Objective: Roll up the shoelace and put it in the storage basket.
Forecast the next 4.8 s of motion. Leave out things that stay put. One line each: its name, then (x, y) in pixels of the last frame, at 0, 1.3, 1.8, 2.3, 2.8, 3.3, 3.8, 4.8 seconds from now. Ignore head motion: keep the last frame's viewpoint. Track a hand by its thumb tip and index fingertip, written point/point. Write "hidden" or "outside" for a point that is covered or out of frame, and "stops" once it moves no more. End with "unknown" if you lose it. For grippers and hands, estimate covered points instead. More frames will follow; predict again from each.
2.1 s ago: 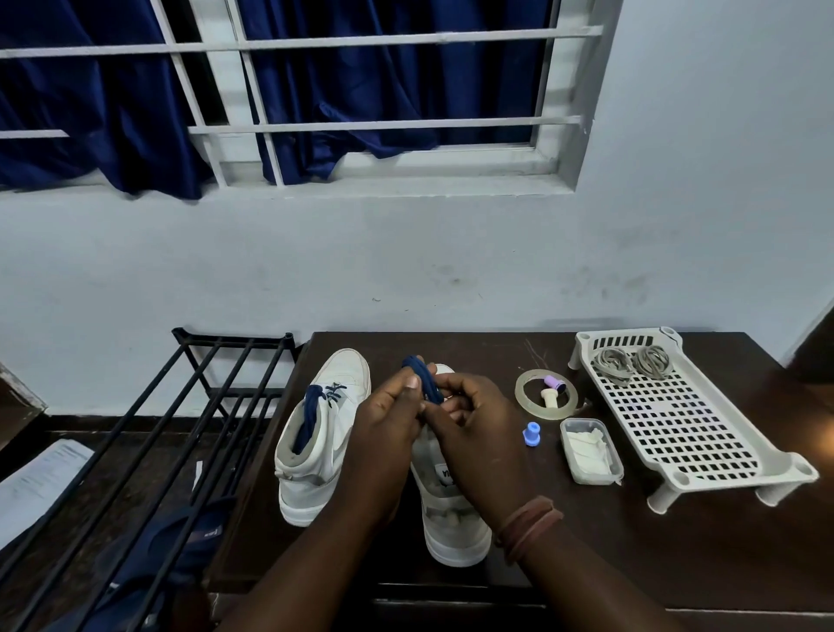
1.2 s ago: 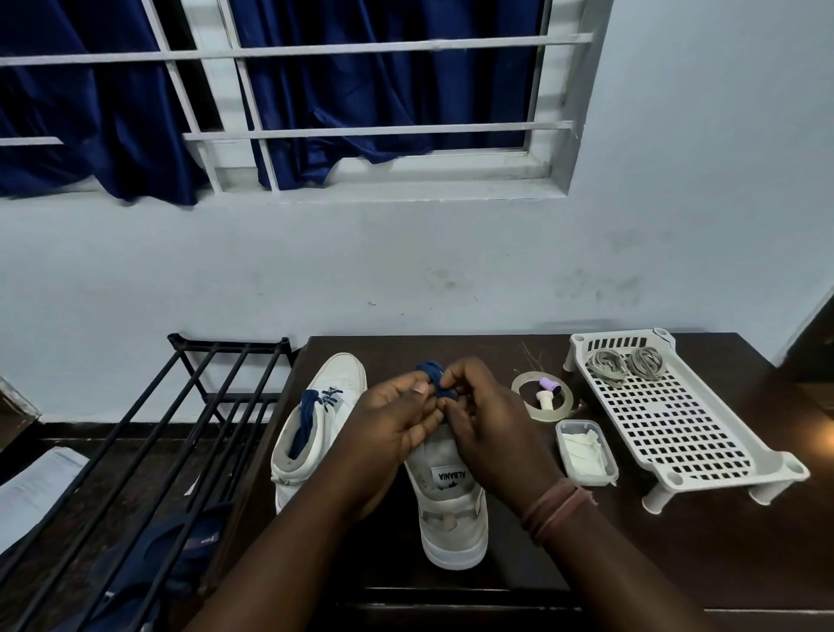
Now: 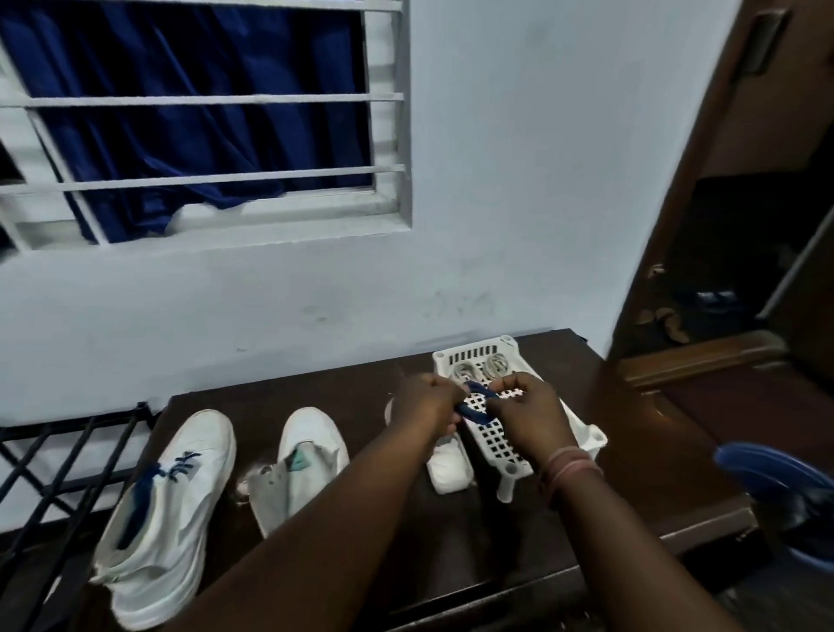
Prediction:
navy blue shoelace: (477, 403) (517, 449) stops
white high-top sneaker: (302, 476) (302, 476) (305, 513) (235, 509) (181, 525) (178, 512) stops
white high-top sneaker: (167, 519) (167, 519) (183, 470) (152, 489) (92, 369) (294, 423) (308, 508) (304, 513)
navy blue shoelace: (154, 480) (154, 480) (173, 462) (127, 453) (62, 345) (276, 410) (305, 473) (310, 466)
left hand: (464, 392)/(463, 396) (402, 406)/(408, 418) (166, 494)/(135, 477) (117, 492)/(95, 497) (54, 389)/(33, 403) (272, 426)/(269, 474) (268, 490)/(274, 519) (290, 472)/(293, 468)
right hand: (489, 405)/(490, 397) (423, 403)/(421, 412) (308, 490)/(339, 471) (247, 489)/(259, 476) (193, 427)/(220, 452) (298, 408)/(308, 456) (312, 465)/(325, 501) (325, 436)/(317, 458)

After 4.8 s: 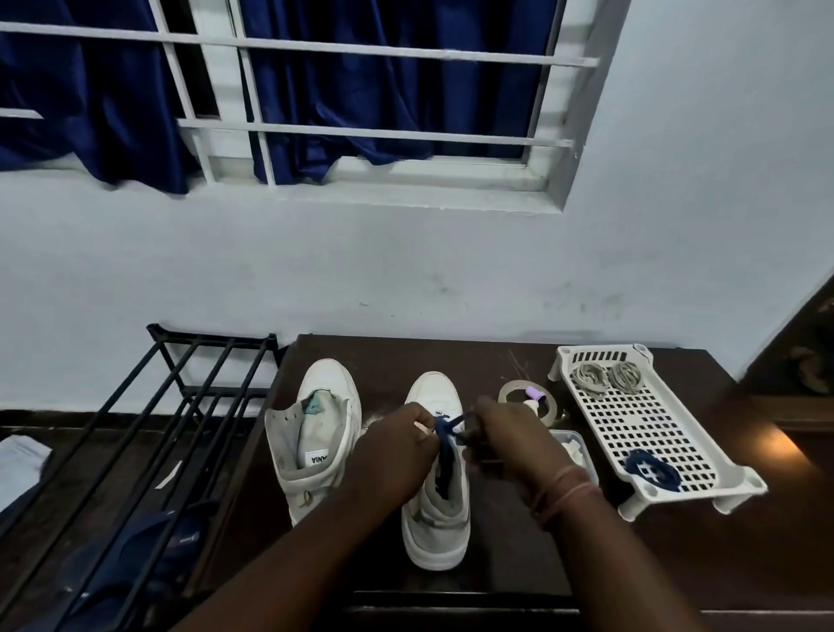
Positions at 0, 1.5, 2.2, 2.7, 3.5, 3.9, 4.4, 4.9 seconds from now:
white high-top sneaker: (437, 476) (450, 488) (443, 471) stops
navy blue shoelace: (447, 433) (464, 410) (424, 359) (454, 421) (449, 425) (453, 413) stops
left hand: (436, 435)/(437, 431) (466, 393)/(456, 405) (373, 279)/(379, 273) (477, 415)/(428, 429) (412, 391)/(425, 402) (391, 397)/(403, 382) (444, 439)/(437, 419) (443, 436)/(440, 412)
right hand: (474, 410)/(465, 428) (505, 333)/(477, 326) (450, 446)/(468, 440) (460, 451)/(460, 437) (459, 448)/(463, 444) (475, 389)/(473, 350) (457, 437)/(459, 411) (461, 433)/(470, 396)

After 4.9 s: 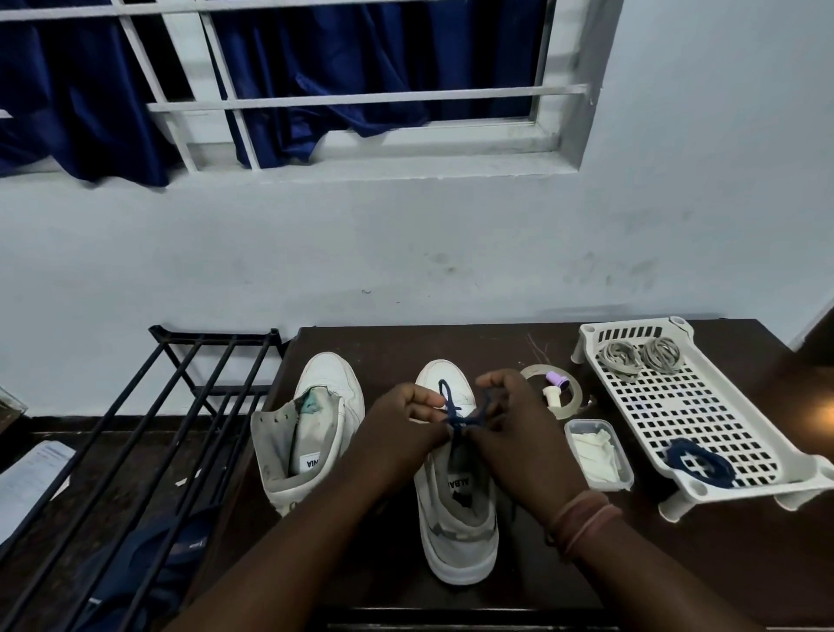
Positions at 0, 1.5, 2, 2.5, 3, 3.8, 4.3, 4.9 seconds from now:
navy blue shoelace: (455, 413) (443, 413) (449, 422) (468, 404) (479, 428) (445, 392) (440, 419) (445, 416)
left hand: (447, 434)/(444, 406) (423, 375)/(422, 377) (418, 438)/(426, 406) (454, 431)/(449, 433) (457, 428)/(467, 408) (453, 438)/(454, 430) (384, 345)/(388, 350) (403, 382)/(416, 386)
right hand: (468, 430)/(476, 387) (456, 429)/(453, 383) (491, 443)/(493, 427) (468, 437)/(477, 431) (472, 440)/(478, 430) (470, 450)/(473, 431) stops

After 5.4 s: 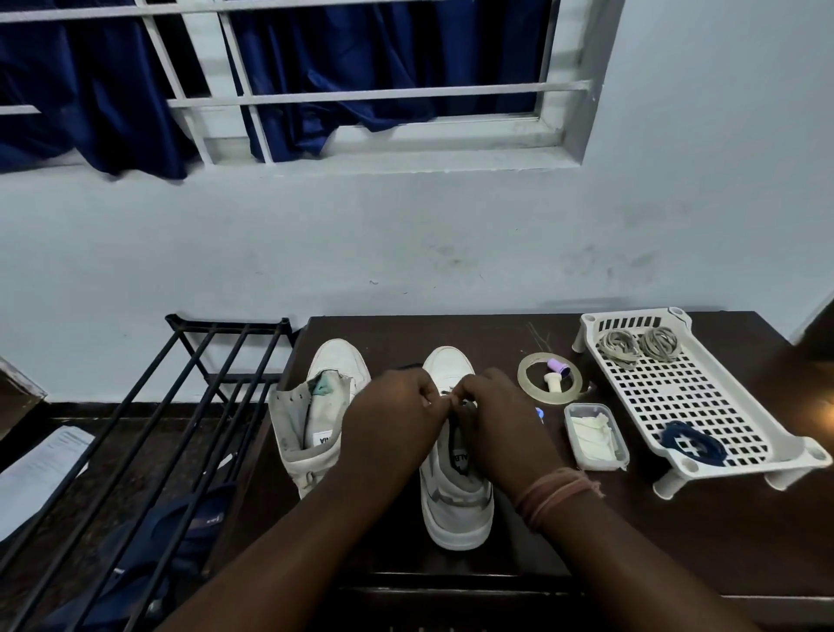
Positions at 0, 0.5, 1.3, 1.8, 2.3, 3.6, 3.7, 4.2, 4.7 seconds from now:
left hand: (448, 393)/(425, 407) (429, 398)/(424, 415) (426, 399)/(425, 412) (426, 399)/(426, 411) (427, 400)/(427, 412) (439, 410)/(461, 397) (457, 416)/(466, 413) (465, 407)/(464, 398) (434, 370)/(442, 362)
right hand: (462, 410)/(455, 409) (463, 408)/(450, 385) (492, 375)/(492, 386) (467, 386)/(465, 394) (451, 411)/(442, 381) (481, 416)/(497, 428) stops

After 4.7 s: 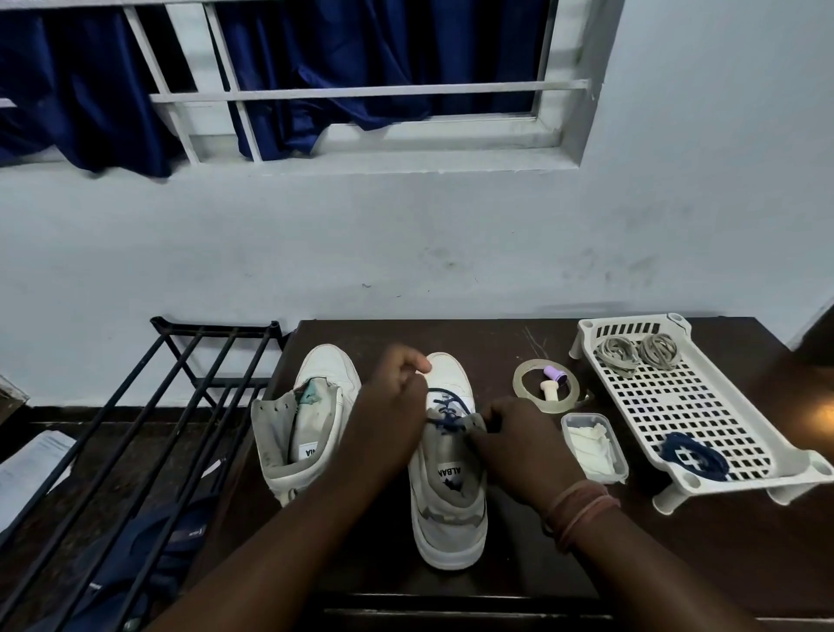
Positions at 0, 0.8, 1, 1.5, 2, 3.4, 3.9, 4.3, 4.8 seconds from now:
left hand: (425, 380)/(433, 372) (462, 432)/(446, 416) (437, 376)/(423, 391) (427, 402)/(414, 420) (416, 406)/(416, 423) (417, 404)/(414, 423) (417, 404)/(415, 423) (443, 399)/(437, 416) (437, 409)/(437, 415)
right hand: (470, 424)/(484, 443) (467, 421)/(480, 439) (470, 422)/(480, 437) (442, 431)/(444, 429) (445, 424)/(443, 412) (448, 427)/(442, 410) (453, 410)/(475, 353) (457, 421)/(455, 409) (460, 420)/(464, 406)

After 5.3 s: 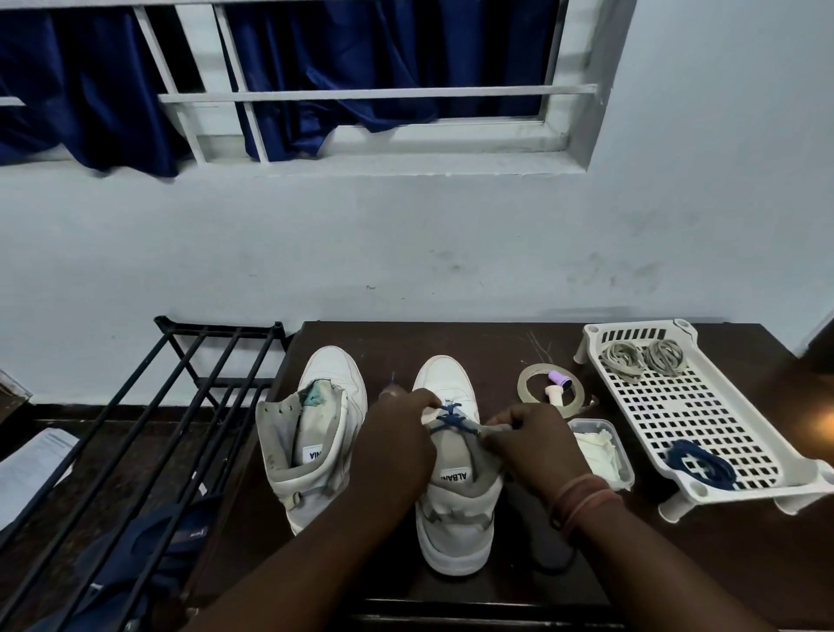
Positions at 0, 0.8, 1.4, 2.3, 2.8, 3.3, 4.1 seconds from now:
navy blue shoelace: (451, 417) (465, 420) (460, 416) (447, 402) (455, 414) (447, 382) (444, 394)
left hand: (422, 425)/(443, 406) (455, 431)/(448, 428) (455, 433)/(446, 428) (427, 366)/(436, 382) (452, 430)/(438, 426) (443, 398)/(437, 384) (426, 414)/(424, 429)
right hand: (486, 436)/(487, 442) (479, 429)/(483, 441) (481, 431)/(483, 442) (481, 434)/(482, 443) (480, 433)/(481, 442) (467, 435)/(444, 420) (450, 430)/(450, 419)

